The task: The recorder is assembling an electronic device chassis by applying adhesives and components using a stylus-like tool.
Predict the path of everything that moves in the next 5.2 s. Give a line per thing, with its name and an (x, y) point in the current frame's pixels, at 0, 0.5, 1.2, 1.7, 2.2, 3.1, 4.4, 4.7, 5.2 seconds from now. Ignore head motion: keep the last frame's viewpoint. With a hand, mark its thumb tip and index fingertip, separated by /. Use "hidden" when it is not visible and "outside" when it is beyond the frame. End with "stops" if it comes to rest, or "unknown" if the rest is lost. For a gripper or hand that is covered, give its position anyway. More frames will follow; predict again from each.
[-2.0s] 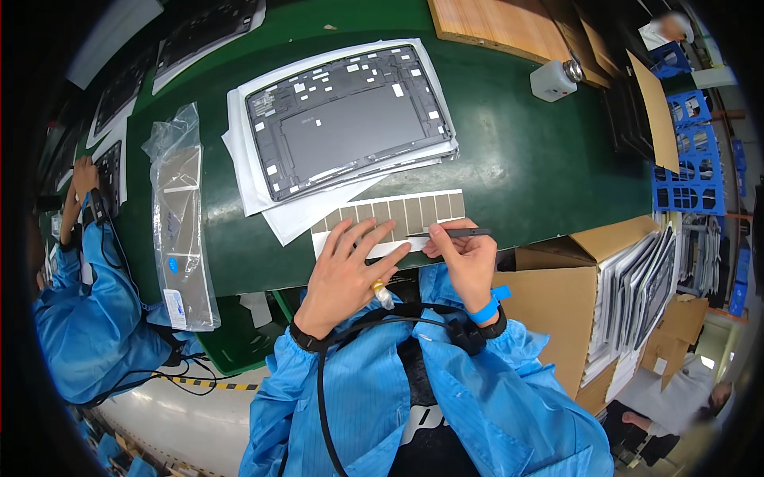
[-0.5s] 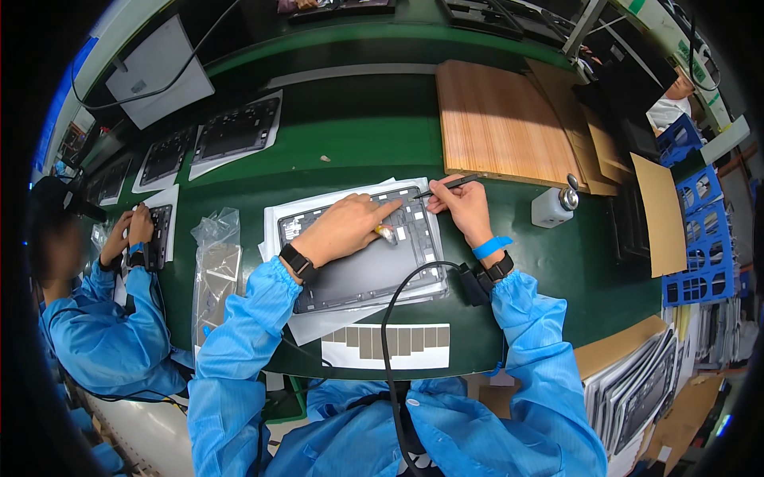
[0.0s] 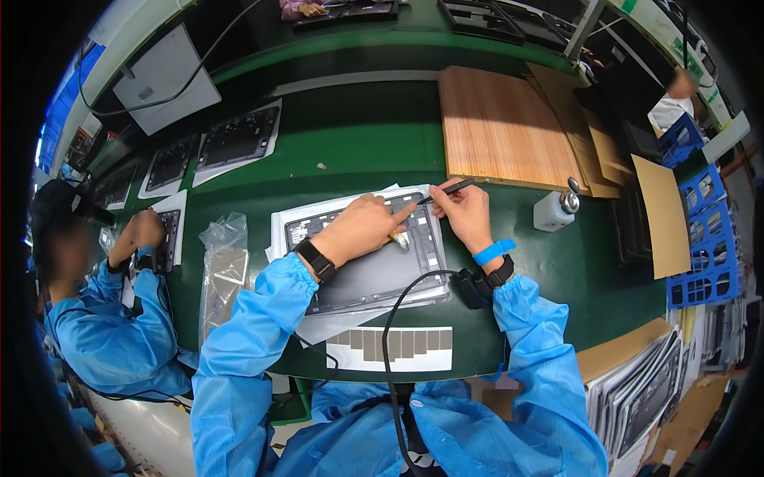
black tweezers: (445, 191) (445, 224) (447, 208) (452, 226) (457, 122) (419, 238) (391, 206) (370, 382) (441, 364)
small brass roller tool: (399, 238) (290, 274) (289, 244) (286, 232) (287, 246) (394, 214) (363, 209) (326, 360) (354, 402)
white sheet of gray adhesive strips: (389, 348) (389, 348) (389, 348) (389, 348) (389, 348) (389, 348) (389, 348) (389, 348) (375, 362)
dark tablet chassis with white liner: (361, 256) (363, 253) (359, 251) (360, 244) (384, 139) (285, 157) stops
left hand: (401, 230)/(410, 206) (291, 275)/(294, 251) (299, 250)/(285, 250) (292, 235)/(295, 241) (297, 249)/(298, 249) (371, 315)/(343, 254) (331, 288)/(323, 255) (348, 380)/(395, 336) (371, 388)/(386, 372)
right hand: (432, 188)/(436, 194) (432, 230)/(441, 228) (431, 208)/(441, 214) (433, 225)/(435, 229) (441, 123)/(441, 127) (383, 245)/(388, 250) (376, 215)/(388, 218) (353, 367)/(352, 363) (422, 362)/(424, 359)

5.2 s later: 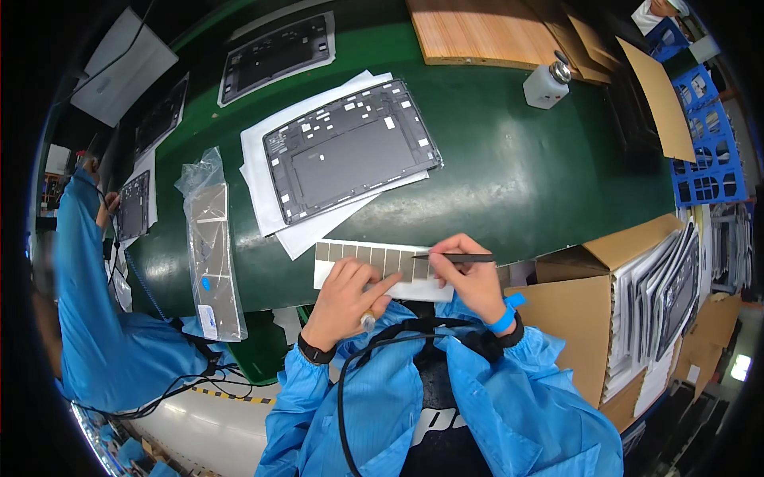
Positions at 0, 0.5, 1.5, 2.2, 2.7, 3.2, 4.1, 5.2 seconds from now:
black tweezers: (457, 258) (464, 229) (454, 241) (458, 244) (444, 67) (431, 79) (429, 80) (416, 97)
small brass roller tool: (368, 320) (390, 301) (389, 306) (390, 307) (364, 149) (374, 135) (384, 125) (271, 182)
white sheet of gray adhesive strips: (384, 270) (397, 237) stops
left hand: (385, 300)/(398, 277) (398, 282)/(414, 253) (401, 283)/(419, 266) (402, 282)/(418, 265) (367, 138)/(378, 117) (378, 121)/(389, 99) (373, 119)/(396, 95) (271, 186)/(259, 189)
right hand: (436, 257)/(437, 255) (445, 231)/(445, 223) (432, 241)/(439, 240) (443, 240)/(448, 238) (426, 71)/(430, 75) (415, 79)/(420, 83) (414, 78)/(422, 84) (402, 99)/(412, 107)

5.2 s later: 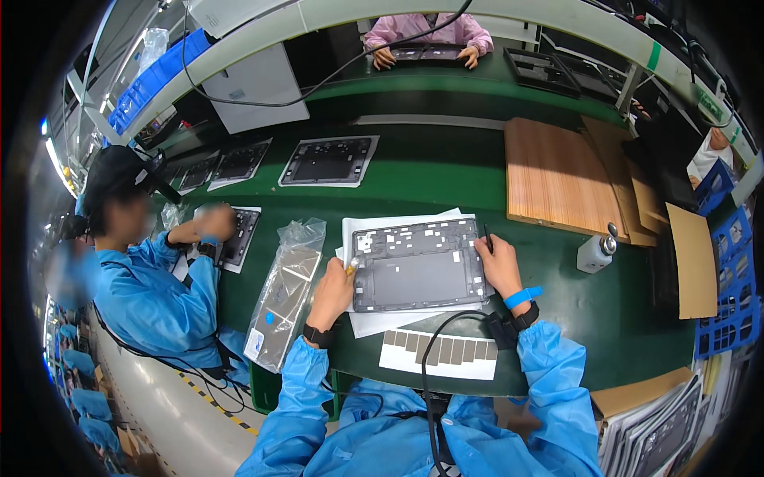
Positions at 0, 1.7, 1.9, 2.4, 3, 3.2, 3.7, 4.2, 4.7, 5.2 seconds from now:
black tweezers: (488, 241) (481, 248) (436, 290) (411, 224) (412, 224) (433, 265) (493, 392) (502, 369) stops
small brass roller tool: (352, 267) (408, 234) (427, 277) (397, 235) (397, 233) (403, 260) (344, 358) (439, 389) stops
dark tablet chassis with white liner: (418, 265) (399, 157) stops
left hand: (351, 270)/(340, 268) (415, 236)/(402, 203) (432, 320)/(412, 259) (384, 299)/(381, 272) (384, 297)/(381, 269) (389, 329)/(379, 289) (365, 355)/(400, 364) (435, 392)/(466, 368) stops
right hand: (477, 240)/(483, 248) (462, 248)/(463, 247) (411, 287)/(415, 289) (401, 232)/(413, 244) (404, 227)/(418, 238) (410, 278)/(412, 284) (474, 379)/(467, 380) (492, 363)/(491, 361) (488, 360)/(486, 361) (489, 359)/(485, 363)

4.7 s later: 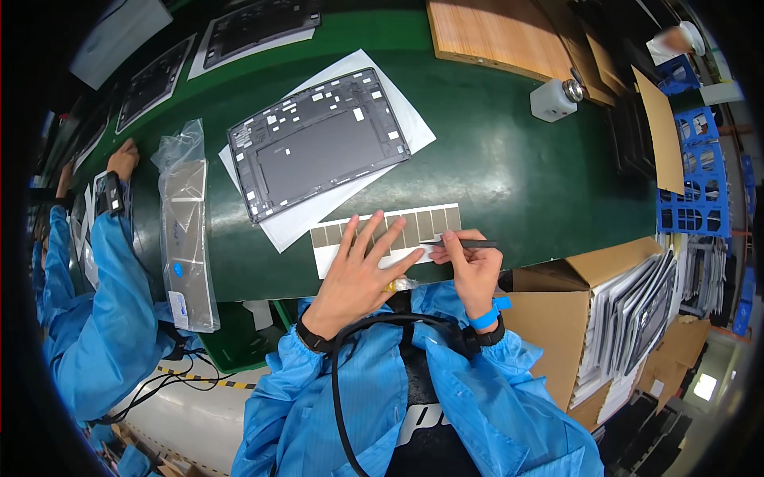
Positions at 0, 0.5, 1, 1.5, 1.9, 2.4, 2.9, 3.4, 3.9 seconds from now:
black tweezers: (462, 243) (463, 242) (469, 245) (473, 56) (415, 73) (407, 74) (406, 77) (404, 76) hidden
small brass roller tool: (398, 285) (398, 285) (397, 284) (356, 159) (349, 126) (348, 123) (347, 120) (352, 118) (290, 134)
left hand: (387, 286)/(425, 252) (386, 288)/(424, 253) (387, 287)/(422, 251) (347, 170)/(376, 128) (335, 129)/(362, 99) unknown
right hand: (448, 234)/(445, 236) (448, 234)/(444, 239) (456, 235)/(450, 238) (465, 46)/(456, 61) (398, 65)/(398, 77) (392, 68)/(391, 80) (390, 69)/(390, 82) (390, 69)/(391, 81) (402, 90)/(392, 76)

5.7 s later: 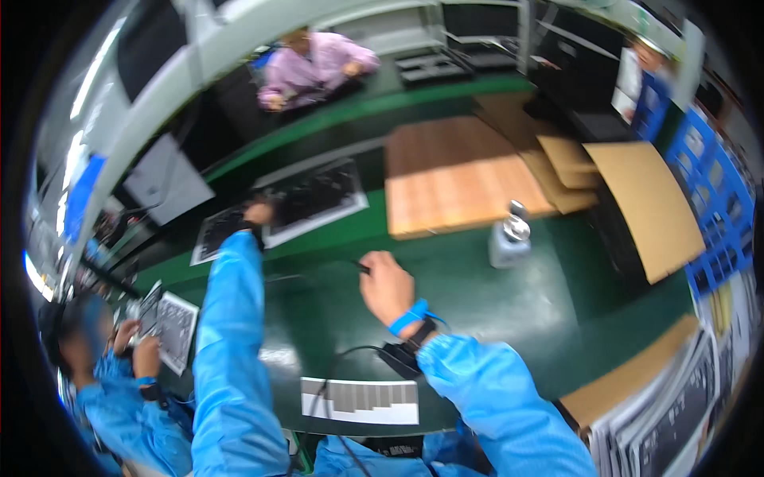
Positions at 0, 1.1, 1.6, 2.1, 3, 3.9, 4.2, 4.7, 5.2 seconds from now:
small brass roller tool: hidden (326, 397) (326, 397) (296, 457) (600, 421) (591, 401) (594, 398) (598, 396) (589, 404)
dark tablet chassis with white liner: (308, 198) (245, 218) stops
stack of tablet chassis with white liners: (663, 417) (663, 417) (669, 409) (664, 405) (674, 408) (668, 396) (669, 389) (667, 383) (653, 396)
left hand: (265, 200)/(266, 195) (315, 395)/(335, 372) (314, 396)/(334, 372) (327, 468)/(376, 454) (617, 420)/(624, 430) (604, 401)/(614, 411) (605, 401)/(615, 407) (613, 407)/(622, 405) (610, 406)/(614, 397)

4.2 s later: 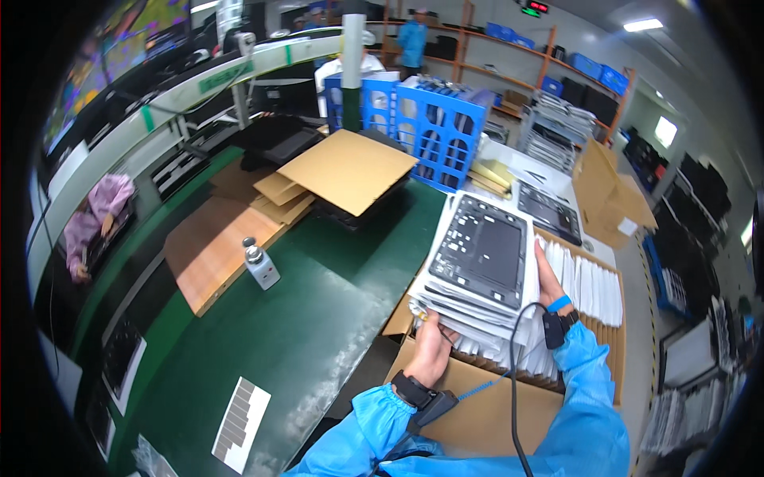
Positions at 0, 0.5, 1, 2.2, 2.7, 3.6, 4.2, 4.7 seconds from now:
black tweezers: hidden hidden hidden hidden hidden (251, 328) (271, 360) (204, 413)
small brass roller tool: (421, 314) (425, 311) (421, 320) hidden (164, 452) (169, 464) (174, 475) (188, 416)
stack of tablet chassis with white liners: (480, 259) (478, 258) (475, 273) (168, 378) (175, 377) (184, 383) (168, 393) (168, 393)
left hand: (431, 308)/(448, 305) (443, 306)/(452, 300) (435, 308)/(438, 300) (159, 417)/(164, 408) (160, 445)/(167, 437) (180, 443)/(180, 432) (176, 456)/(164, 445) (220, 428)/(175, 390)
right hand: (537, 241)/(515, 244) (540, 216)/(514, 226) (527, 229)/(513, 237) (203, 338)/(217, 350) (248, 367)/(246, 352) (242, 335)/(249, 346) (246, 361)/(243, 358) (198, 433)/(190, 424)

